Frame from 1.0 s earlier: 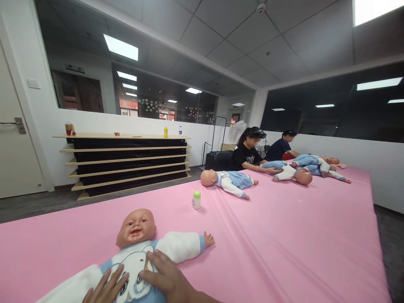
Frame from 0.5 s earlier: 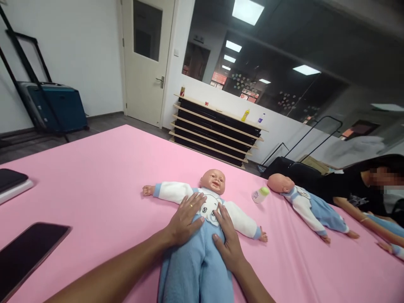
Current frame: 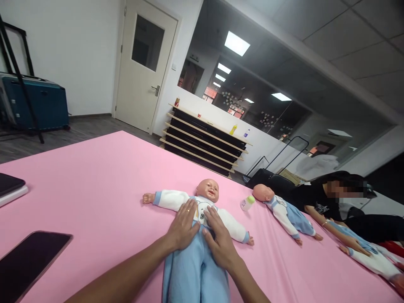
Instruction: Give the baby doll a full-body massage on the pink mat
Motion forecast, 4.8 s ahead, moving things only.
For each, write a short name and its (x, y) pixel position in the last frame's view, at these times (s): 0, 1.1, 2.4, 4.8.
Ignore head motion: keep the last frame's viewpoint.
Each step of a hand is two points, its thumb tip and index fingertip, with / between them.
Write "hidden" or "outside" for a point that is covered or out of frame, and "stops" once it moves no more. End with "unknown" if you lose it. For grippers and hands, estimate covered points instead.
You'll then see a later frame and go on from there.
left hand: (199, 222)/(199, 203) (192, 220)/(197, 205) (195, 218)/(197, 203) (196, 232)/(205, 222)
right hand: (203, 231)/(204, 212) (199, 254)/(210, 225) (248, 217)/(247, 211) (202, 229)/(211, 206)

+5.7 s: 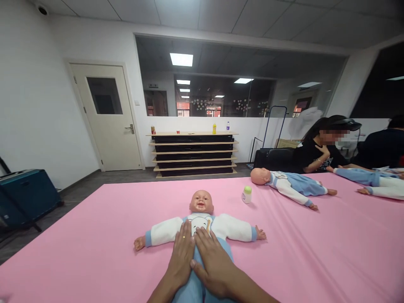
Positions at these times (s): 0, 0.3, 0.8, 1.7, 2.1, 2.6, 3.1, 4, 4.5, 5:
baby doll in blue and white elephant outfit: (199, 246) (201, 247) (201, 248) (201, 248) (201, 252) (202, 251) (201, 253) (203, 258) (203, 259) (199, 253)
left hand: (193, 239)/(191, 223) (194, 240)/(193, 223) (205, 255)/(207, 231) (193, 239)/(188, 224) (193, 240)/(190, 224) (190, 240)/(190, 224) (203, 251)/(208, 233) (198, 247)/(194, 225) (203, 245)/(201, 226) (196, 249)/(196, 228)
right hand: (192, 262)/(193, 235) (202, 240)/(204, 220) (206, 272)/(212, 240) (202, 245)/(208, 224) (198, 279)/(209, 244) (202, 239)/(206, 221) (208, 266)/(217, 239) (209, 247)/(220, 228) (197, 258)/(199, 230) (199, 251)/(208, 225)

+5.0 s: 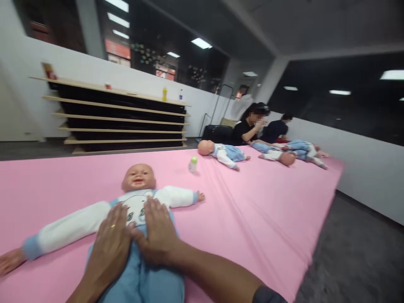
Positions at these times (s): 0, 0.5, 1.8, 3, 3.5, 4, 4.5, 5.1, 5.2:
baby doll in blue and white elephant outfit: (136, 233) (139, 229) (135, 227) (140, 227) (139, 225) (138, 229) (139, 231) (142, 236) (142, 235)
left hand: (134, 229)/(133, 208) (134, 229)/(134, 206) (138, 235)/(132, 209) (142, 233)/(144, 210) (137, 225)/(124, 205) (140, 232)/(140, 209) (138, 224)/(124, 204) (144, 226)/(138, 205) (143, 224)/(134, 204)
right hand: (134, 232)/(149, 201) (138, 232)/(154, 199) (139, 240)/(135, 212) (141, 238)/(139, 208) (144, 226)/(157, 199) (139, 242)/(141, 208) (142, 231)/(159, 198) (145, 232)/(146, 204) (145, 229)/(149, 201)

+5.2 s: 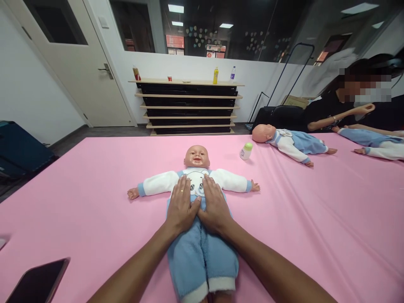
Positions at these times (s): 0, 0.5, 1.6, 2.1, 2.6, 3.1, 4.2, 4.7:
baby doll in blue and white elephant outfit: (198, 205) (197, 202) (195, 190) (196, 196) stops
left hand: (198, 197)/(191, 178) (193, 201)/(191, 182) (199, 202)/(196, 183) (189, 197)/(180, 180) (198, 202)/(198, 183) (189, 196)/(181, 179) (195, 202)/(194, 184) (190, 197)/(183, 179)
right hand: (200, 202)/(203, 179) (198, 206)/(199, 182) (202, 198)/(198, 185) (198, 199)/(209, 179) (201, 202)/(199, 185) (200, 200)/(209, 178) (195, 209)/(195, 186) (199, 202)/(209, 179)

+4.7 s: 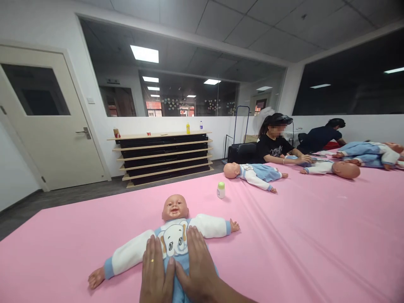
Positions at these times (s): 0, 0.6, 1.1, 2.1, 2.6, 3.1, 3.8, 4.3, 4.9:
baby doll in blue and white elephant outfit: (175, 257) (177, 259) (174, 260) (173, 260) (176, 265) (177, 270) (176, 270) (178, 267) (174, 265)
left hand: (170, 260)/(160, 238) (177, 259)/(173, 236) (181, 275)/(180, 246) (181, 267)/(178, 239) (173, 259)/(165, 237) (182, 260)/(180, 236) (182, 276)/(182, 245) (175, 250)/(172, 232) (177, 263)/(178, 239)
right hand: (180, 264)/(187, 231) (180, 263)/(175, 237) (179, 280)/(167, 255) (178, 270)/(169, 247) (180, 260)/(184, 233) (178, 269)/(169, 243) (179, 275)/(169, 255) (178, 255)/(185, 228) (176, 270)/(173, 242)

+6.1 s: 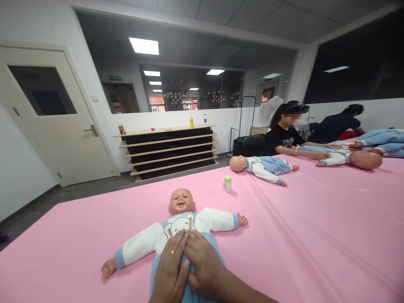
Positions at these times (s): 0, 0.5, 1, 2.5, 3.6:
left hand: (187, 261)/(188, 236) (174, 253)/(167, 232) (178, 247)/(175, 228) (175, 249)/(170, 235) (184, 252)/(183, 232)
right hand: (185, 270)/(174, 241) (189, 256)/(189, 228) (189, 249)/(190, 225) (191, 248)/(194, 225) (188, 260)/(179, 240)

